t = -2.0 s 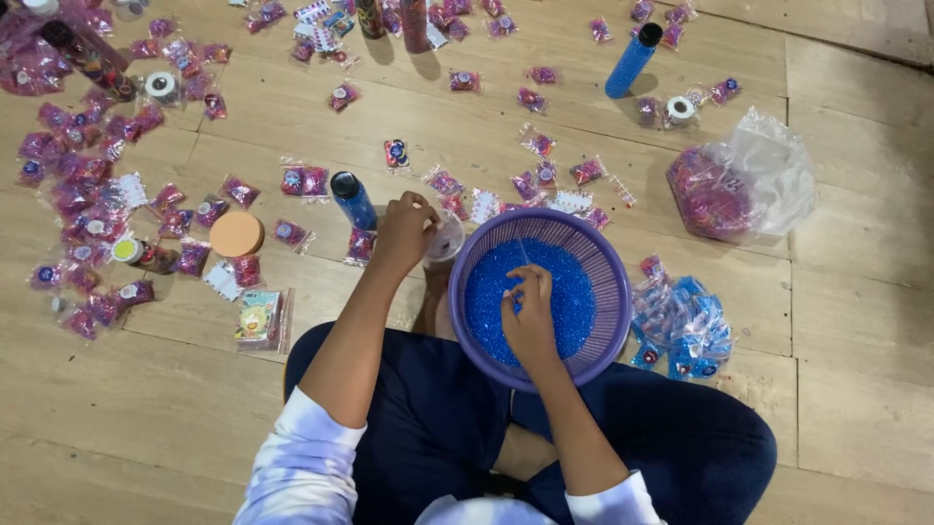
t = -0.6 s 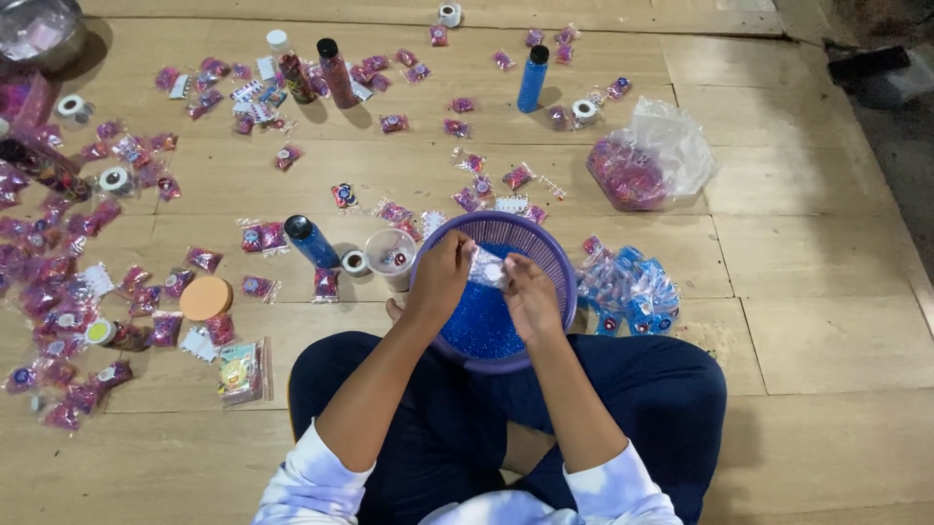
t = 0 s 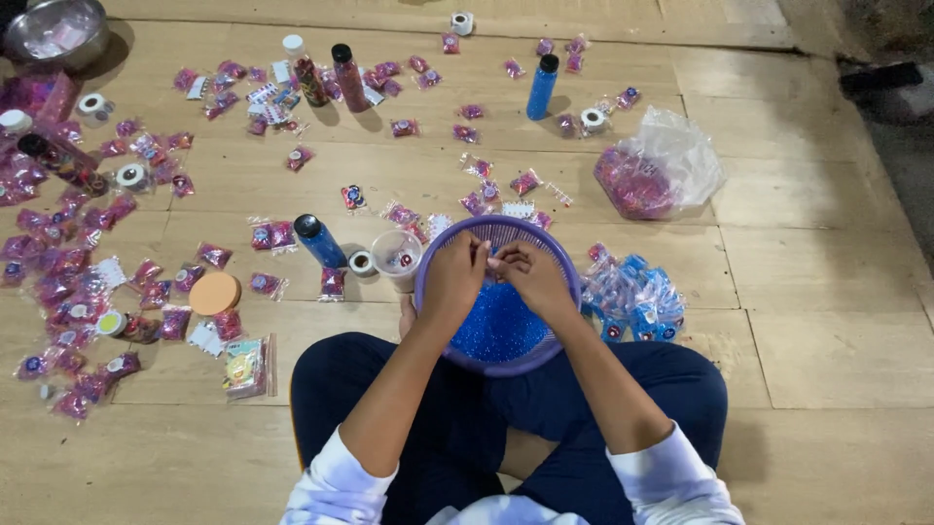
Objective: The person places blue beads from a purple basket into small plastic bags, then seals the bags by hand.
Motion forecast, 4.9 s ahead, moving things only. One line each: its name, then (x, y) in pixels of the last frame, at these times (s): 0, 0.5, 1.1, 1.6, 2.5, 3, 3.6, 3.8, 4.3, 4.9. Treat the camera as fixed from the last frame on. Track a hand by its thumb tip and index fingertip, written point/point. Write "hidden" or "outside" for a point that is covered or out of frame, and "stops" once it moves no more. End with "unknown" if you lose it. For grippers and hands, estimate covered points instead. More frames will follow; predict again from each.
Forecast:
small clear plastic bag: (490, 262) (503, 260) (503, 260) (500, 264) (505, 260) (487, 260) (463, 249) stops
left hand: (487, 245)/(478, 253) (499, 264)/(503, 261) (498, 264)/(499, 264) (495, 265)/(495, 268) (505, 283)/(504, 231) (491, 273)/(494, 243) (474, 250)/(467, 239) (476, 252)/(465, 244) (477, 253)/(463, 241) (473, 263)/(467, 234)
right hand: (489, 262)/(494, 255) (507, 255)/(507, 258) (510, 257)/(505, 262) (505, 264)/(507, 264) (511, 264)/(510, 257) (500, 256)/(501, 258) (489, 266)/(488, 261) (484, 267)/(487, 254) (474, 287)/(472, 270) (466, 294)/(469, 294)

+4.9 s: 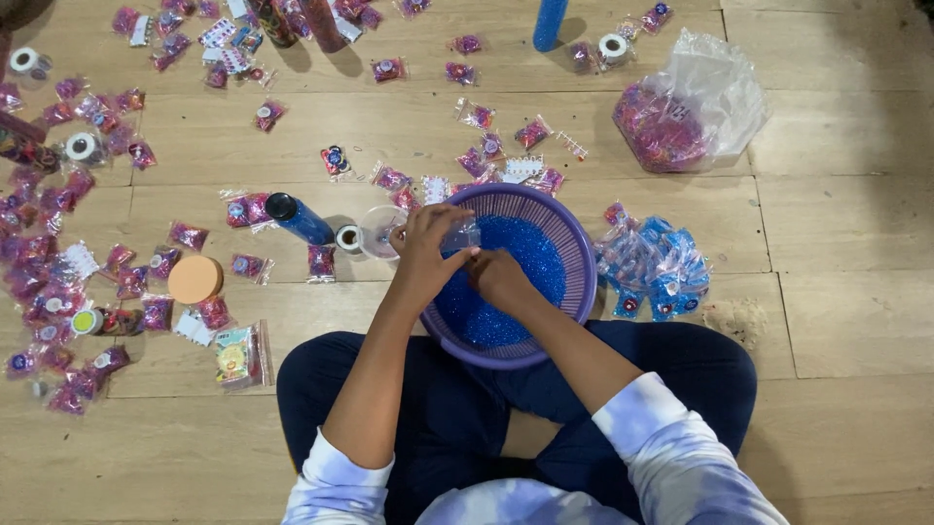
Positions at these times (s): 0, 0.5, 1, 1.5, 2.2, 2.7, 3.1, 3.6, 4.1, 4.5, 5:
small clear plastic bag: (463, 233) (460, 236) (470, 244) (487, 244) (488, 241) (467, 237) (452, 236) (480, 238) (485, 239) (455, 233) (454, 237)
clear plastic spoon: hidden (512, 253) (502, 252) (528, 226) (505, 230) (519, 230) (482, 286) (532, 226) (527, 222) (512, 247) (497, 271)
left hand: (476, 250)/(468, 215) (471, 246)/(460, 214) (480, 260)/(468, 230) (504, 260)/(491, 227) (503, 257)/(490, 225) (477, 223)/(480, 218) (441, 209)/(467, 204) (502, 255)/(481, 226) (507, 254)/(492, 222) (436, 213)/(466, 207) (455, 219)/(464, 209)
right hand: (470, 274)/(473, 273) (512, 235)/(514, 230) (521, 229)/(513, 228) (562, 203)/(555, 201) (516, 214)/(512, 216) (532, 220)/(533, 216) (488, 252)/(483, 254) (567, 196)/(561, 192) (565, 205)/(557, 201) (482, 266)/(478, 270) (509, 233)/(499, 236)

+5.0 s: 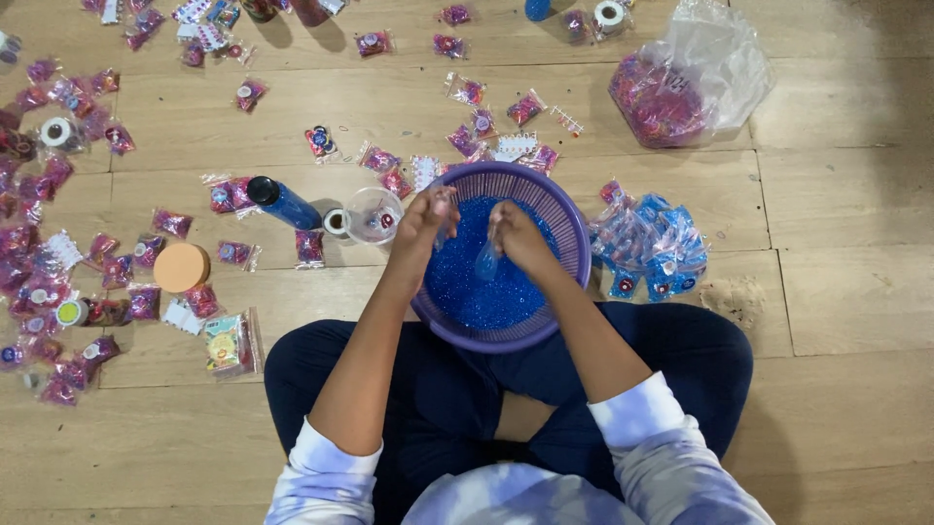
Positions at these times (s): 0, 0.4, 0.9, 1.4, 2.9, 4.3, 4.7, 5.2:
small clear plastic bag: (442, 222) (461, 222) (469, 227) (469, 224) (469, 222) (463, 221) (476, 231) (476, 221)
clear plastic spoon: (489, 255) (507, 231) (515, 218) (511, 202) (518, 202) (510, 229) (520, 209) (502, 204)
left hand: (441, 202)/(452, 192) (485, 227)/(463, 204) (489, 239)/(468, 211) (494, 236)/(478, 208) (491, 234)/(473, 210) (484, 223)/(469, 208) (493, 245)/(479, 214) (485, 235)/(476, 208)
right hand: (500, 216)/(490, 219) (529, 192)/(517, 198) (546, 186)/(530, 191) (553, 182)/(540, 183) (553, 180)/(541, 183) (533, 187)/(518, 197) (560, 178)/(546, 183) (523, 180)/(514, 187)

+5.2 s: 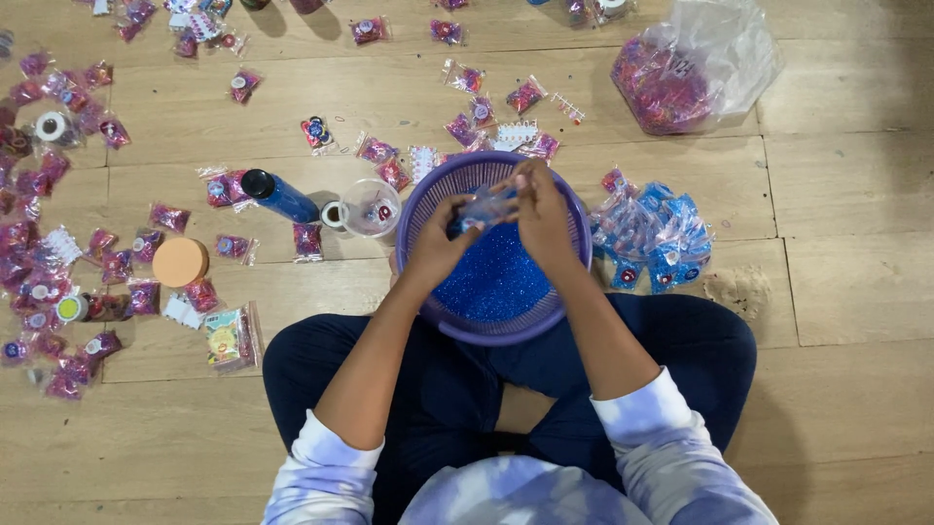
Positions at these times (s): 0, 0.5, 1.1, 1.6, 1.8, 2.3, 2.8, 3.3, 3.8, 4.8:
small clear plastic bag: (474, 214) (491, 216) (495, 217) (493, 218) (490, 213) (468, 220) (447, 202) (460, 215) (481, 225) (453, 217)
clear plastic spoon: (501, 197) (517, 188) (522, 187) (515, 195) (512, 192) (516, 191) (478, 258) (518, 212) (522, 197) (498, 232)
left hand: (484, 229)/(474, 201) (490, 231)/(490, 212) (495, 245)/(491, 213) (489, 230)/(488, 211) (507, 245)/(481, 194) (491, 219)/(479, 204) (448, 202)/(453, 192) (487, 221)/(469, 199) (507, 240)/(490, 205) (478, 225)/(462, 200)
right hand: (522, 172)/(513, 179) (549, 165)/(537, 166) (557, 162)/(544, 162) (538, 171)/(527, 174) (533, 175)/(519, 180) (554, 175)/(542, 172) (481, 242)/(473, 239) (555, 167)/(547, 167) (561, 176)/(549, 171) (515, 186)/(504, 190)

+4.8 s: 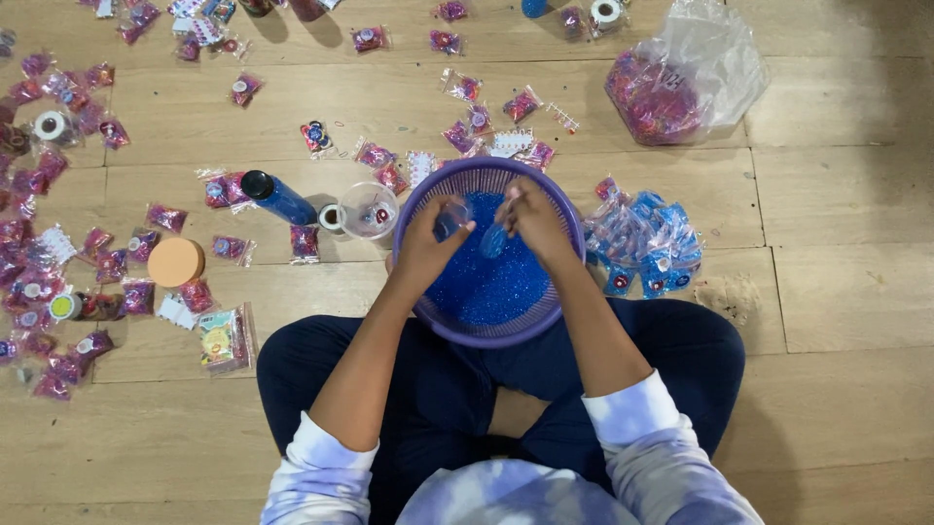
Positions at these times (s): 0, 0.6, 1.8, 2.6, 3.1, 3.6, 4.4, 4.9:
small clear plastic bag: (452, 219) (480, 229) (466, 225) (459, 220) (465, 225) (474, 227) (463, 216) (484, 226)
clear plastic spoon: (496, 235) (510, 206) (514, 194) (487, 260) (514, 215) (520, 199) (494, 238) (505, 202)
left hand: (477, 226)/(462, 202) (499, 245)/(482, 216) (489, 227)/(472, 208) (478, 221)/(461, 206) (482, 236)/(463, 209) (496, 234)/(479, 212) (479, 224)/(459, 198) (505, 243)/(486, 216)
right hand: (514, 190)/(503, 193) (549, 172)/(536, 178) (551, 181)/(534, 182) (483, 251)/(475, 249) (551, 173)/(536, 179) (557, 176)/(541, 179) (513, 194)/(502, 201) (539, 174)/(526, 177)

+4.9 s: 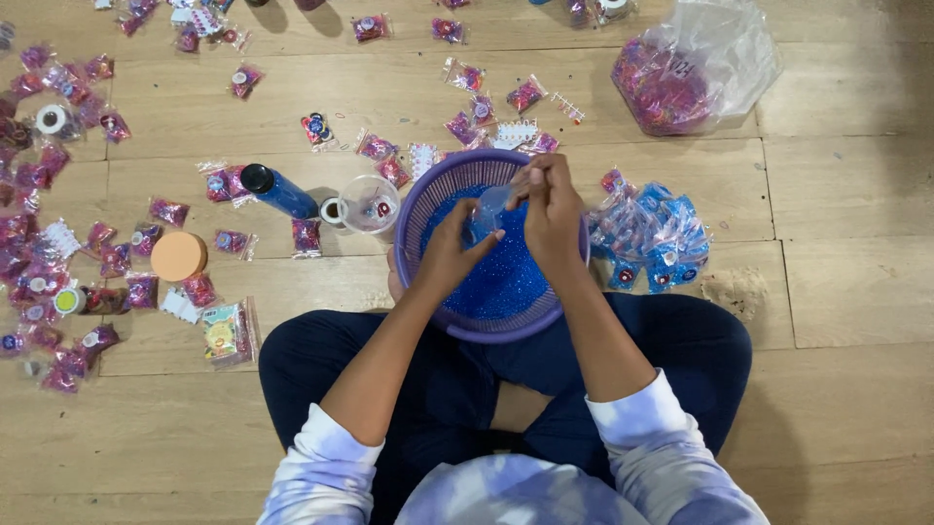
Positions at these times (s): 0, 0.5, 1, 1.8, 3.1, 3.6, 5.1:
small clear plastic bag: (483, 220) (468, 215) (457, 212) (473, 220) (479, 226) (471, 219) (482, 240)
clear plastic spoon: (504, 195) (496, 220) (490, 238) (523, 185) (515, 199) (516, 215) hidden
left hand: (505, 237)/(486, 210) (492, 220)/(473, 197) (480, 214)/(456, 190) (500, 229)/(478, 203) (501, 237)/(485, 210) (491, 224)/(470, 202) (474, 225)/(474, 226)
right hand: (539, 167)/(525, 170) (494, 243)/(491, 224) (508, 191)/(498, 201) (563, 164)/(547, 168) (561, 165)/(544, 172) (523, 189)/(526, 190) (489, 230)/(489, 219)

